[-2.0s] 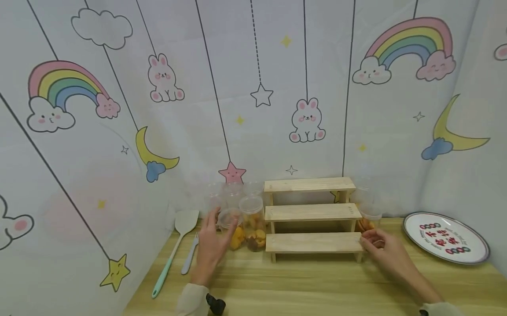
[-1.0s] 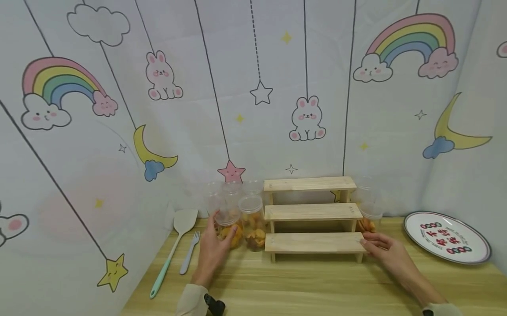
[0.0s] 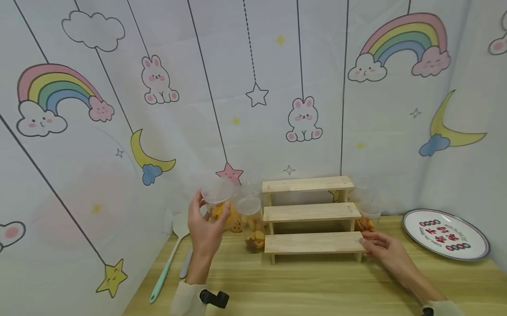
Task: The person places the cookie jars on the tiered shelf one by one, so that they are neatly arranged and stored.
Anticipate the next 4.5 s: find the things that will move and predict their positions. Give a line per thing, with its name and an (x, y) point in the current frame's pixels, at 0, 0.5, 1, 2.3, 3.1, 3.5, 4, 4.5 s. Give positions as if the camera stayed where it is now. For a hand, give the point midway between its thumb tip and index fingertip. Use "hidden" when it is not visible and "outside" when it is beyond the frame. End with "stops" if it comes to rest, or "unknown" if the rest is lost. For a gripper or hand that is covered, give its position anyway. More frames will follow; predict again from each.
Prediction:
short clear jar of yellow cookies: (219, 202) (245, 188) (282, 177) (323, 171) stops
left hand: (213, 196) (240, 179) (274, 170) (314, 182) (300, 189) (268, 193) (239, 209) (247, 226)

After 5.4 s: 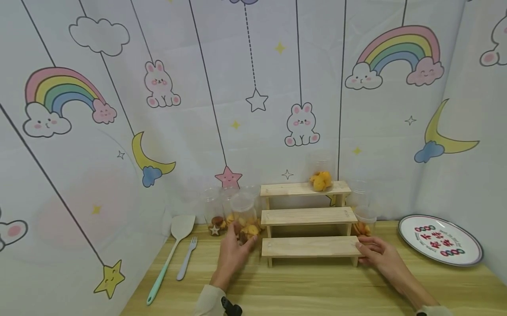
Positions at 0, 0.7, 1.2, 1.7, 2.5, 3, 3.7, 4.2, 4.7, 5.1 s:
tall clear jar of brown and yellow cookies: (246, 218) (239, 203) (240, 195) (256, 180) (279, 169) stops
left hand: (245, 228) (240, 211) (243, 202) (258, 189) (274, 180) (276, 184) (276, 184) (266, 193) (243, 200) (210, 206)

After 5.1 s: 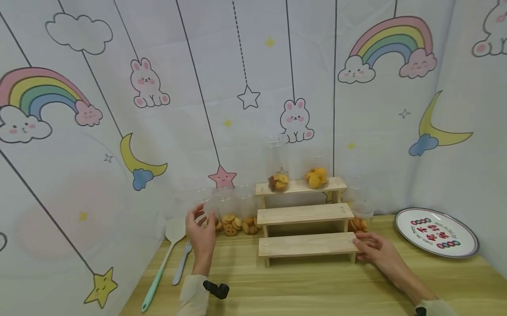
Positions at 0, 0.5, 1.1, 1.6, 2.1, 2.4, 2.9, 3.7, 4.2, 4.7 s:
clear jar of chocolate and star cookies: (208, 212) (208, 213) (206, 214) (194, 205) (196, 196) (221, 190) (269, 196) (318, 191) (323, 189) (324, 190)
left hand: (204, 207) (202, 211) (201, 216) (190, 207) (192, 192) (217, 191) (261, 195) (310, 198) (315, 202) (306, 206)

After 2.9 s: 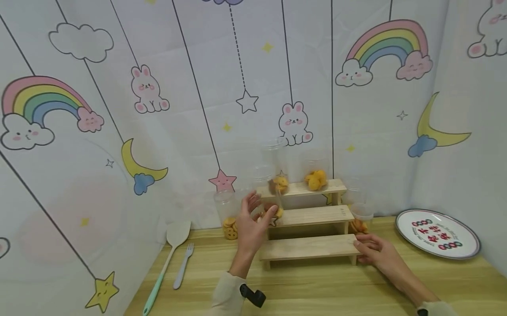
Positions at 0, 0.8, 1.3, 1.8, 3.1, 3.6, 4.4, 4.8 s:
clear jar of chocolate and star cookies: (269, 198) (318, 194) (322, 191) stops
clear jar of chocolate chip cookies: (228, 216) (228, 216) (228, 216) (228, 216) (228, 216) (227, 215) (211, 203) (226, 194)
left hand: (261, 197) (309, 200) (315, 204) (306, 208) (221, 213) (224, 217) (208, 204) (224, 195)

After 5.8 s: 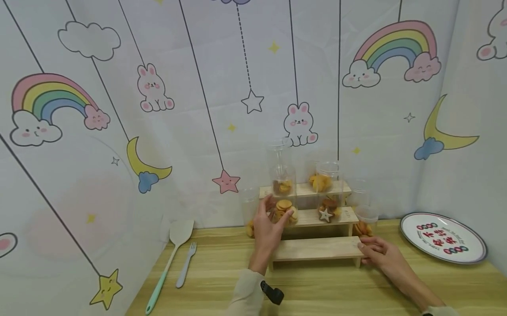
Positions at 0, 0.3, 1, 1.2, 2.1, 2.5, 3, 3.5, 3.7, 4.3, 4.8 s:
tall clear jar of round golden cookies: (250, 214) (250, 214) (250, 214) (250, 214) (251, 215) (246, 207) (244, 201) (253, 212) (265, 220) (280, 230) (289, 230)
left hand: (277, 201) (279, 203) (255, 197) (244, 198) (245, 215) (239, 208) (240, 204) (249, 217) (259, 223) (274, 233) (280, 233)

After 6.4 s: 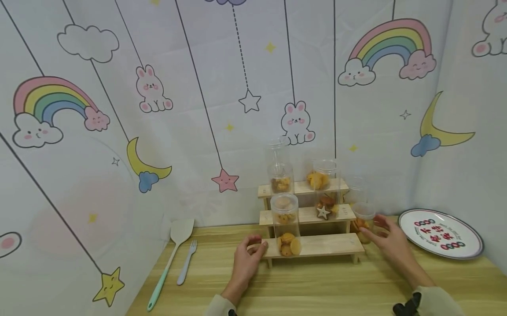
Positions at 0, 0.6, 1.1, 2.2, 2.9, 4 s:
short clear jar of orange-brown cookies: (363, 223) (364, 223) (371, 227) (332, 231) (314, 230) (313, 229)
right hand: (362, 220) (359, 220) (366, 222) (328, 227) (310, 227) (355, 205)

